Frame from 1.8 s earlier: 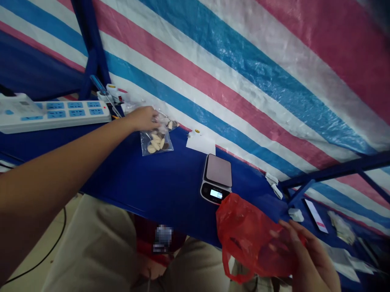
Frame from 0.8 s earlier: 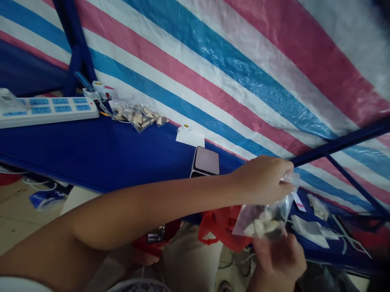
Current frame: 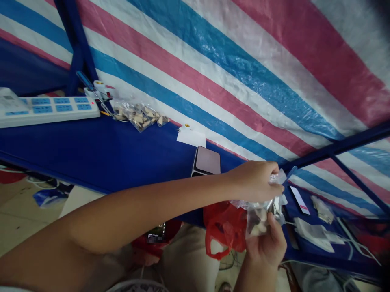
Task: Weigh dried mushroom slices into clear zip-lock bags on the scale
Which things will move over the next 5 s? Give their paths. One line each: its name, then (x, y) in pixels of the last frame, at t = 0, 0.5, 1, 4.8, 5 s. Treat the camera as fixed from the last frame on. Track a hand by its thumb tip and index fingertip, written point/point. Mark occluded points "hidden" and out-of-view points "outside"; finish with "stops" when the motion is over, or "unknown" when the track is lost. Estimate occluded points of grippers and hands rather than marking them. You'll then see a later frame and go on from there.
red plastic bag: (225, 226) (225, 226) (225, 226) (226, 210) (224, 209)
clear zip-lock bags: (264, 209) (268, 200) (269, 204) hidden hidden
left hand: (286, 190)/(278, 181) (267, 180)/(256, 181) (275, 186)/(267, 192) (241, 206)/(249, 190) (240, 202)/(235, 192)
right hand: (268, 211)/(266, 200) (275, 211)/(270, 203) (280, 217)/(274, 207) (241, 207)/(240, 203) (236, 203)/(240, 202)

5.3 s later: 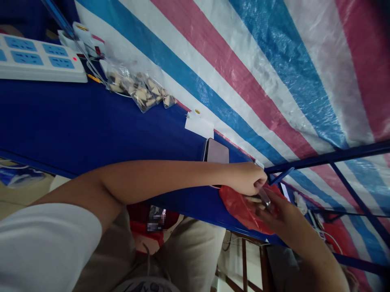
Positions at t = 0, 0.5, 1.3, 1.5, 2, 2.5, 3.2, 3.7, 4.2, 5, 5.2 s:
red plastic bag: (244, 211) (244, 209) (245, 209) (244, 209) (246, 208) (248, 208) (256, 205) (271, 193) (263, 195) (264, 205) (265, 208)
clear zip-lock bags: (263, 199) (261, 198) (263, 197) (264, 198) (264, 197) (266, 197) (278, 193) (299, 188) (312, 183) (353, 168) (372, 93)
left hand: (253, 191)/(254, 189) (255, 193)/(252, 192) (260, 185)/(259, 189) (260, 186)/(259, 190) (257, 187)/(254, 192) (259, 185)/(258, 189) (264, 176)/(272, 173) (268, 178)/(286, 165) (268, 179)/(277, 162) (339, 144)/(337, 146) (343, 83)/(320, 83)
right hand: (255, 206)/(252, 191) (258, 202)/(259, 190) (264, 205)/(271, 199) (263, 202)/(268, 200) (264, 202)/(271, 202) (266, 206)/(271, 204) (286, 196)/(287, 196) (310, 190)/(313, 192) unknown

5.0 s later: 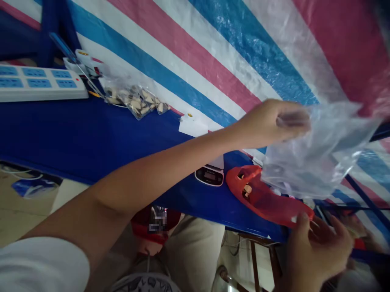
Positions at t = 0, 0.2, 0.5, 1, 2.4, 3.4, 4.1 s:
clear zip-lock bags: (314, 150) (299, 84) (162, 150) (155, 153) (156, 157) (159, 165) (156, 151)
left hand: (300, 130)/(300, 132) (265, 78)/(258, 80) (154, 163)/(165, 164) (167, 166)/(169, 147) (166, 148)/(168, 137) (170, 149)/(168, 143) (167, 136)/(165, 124)

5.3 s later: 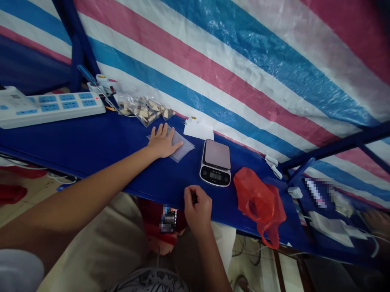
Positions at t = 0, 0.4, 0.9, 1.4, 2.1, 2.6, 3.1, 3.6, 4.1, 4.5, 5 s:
left hand: (183, 141)/(173, 128) (182, 126)/(176, 114) (192, 148)/(175, 128) (181, 132)/(178, 122) (170, 138)/(176, 131) (170, 138)/(173, 130) (168, 126)/(153, 131) (165, 126)/(153, 134) (165, 127)/(156, 134) stops
right hand: (188, 190)/(185, 193) (193, 188)/(187, 192) (189, 189)/(185, 192) (184, 151)/(184, 143) (164, 148)/(175, 138) (172, 151)/(185, 141) (225, 209)/(231, 219) (242, 197)/(241, 216) (269, 218)/(240, 210) (278, 219)/(248, 195) (240, 218)/(248, 197)

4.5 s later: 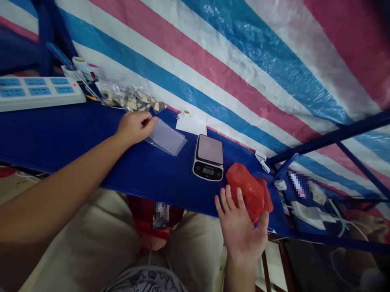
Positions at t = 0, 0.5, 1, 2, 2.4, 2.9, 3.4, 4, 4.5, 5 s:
left hand: (155, 120)/(146, 126) (155, 119)/(146, 126) (163, 125)/(156, 130) (215, 212)/(225, 215) (219, 214)/(222, 214) (221, 211)/(225, 212) (220, 211)/(222, 209) (219, 211)/(220, 214) (217, 223)/(215, 217) (122, 160)/(119, 168)
right hand: (266, 210)/(238, 189) (231, 211)/(238, 190) (230, 211)/(237, 186) (262, 207)/(241, 178) (254, 208)/(243, 181) (255, 209)/(249, 183) (265, 211)/(249, 179) (264, 213)/(249, 179) (266, 211)/(250, 178) (233, 198)/(224, 210)

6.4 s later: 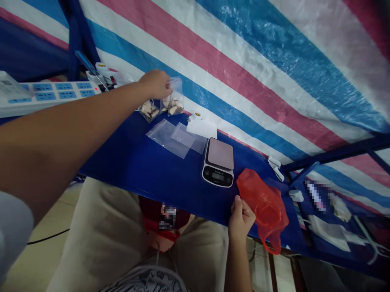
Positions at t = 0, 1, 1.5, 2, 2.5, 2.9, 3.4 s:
red plastic bag: (263, 204) (263, 204) (263, 204) (267, 203) (274, 190) (271, 200) (262, 198)
zip-lock bag of mushroom slices: (173, 99) (233, 203) (276, 239) (289, 283) (302, 233) (322, 225) (300, 211)
zip-lock bag of mushroom slices: (171, 101) (223, 190) (182, 171) (175, 163) stops
left hand: (176, 91)/(167, 92) (224, 178)/(209, 185) (187, 169)/(185, 163) (260, 223)/(254, 228) (262, 193)/(262, 196) (264, 187)/(265, 193) (274, 183)/(286, 184)
right hand: (237, 196)/(233, 212) (247, 207)/(243, 199) (282, 244)/(274, 233) (279, 272)/(269, 247) (300, 232)/(304, 226) (317, 218)/(327, 218) (281, 210)/(283, 202)

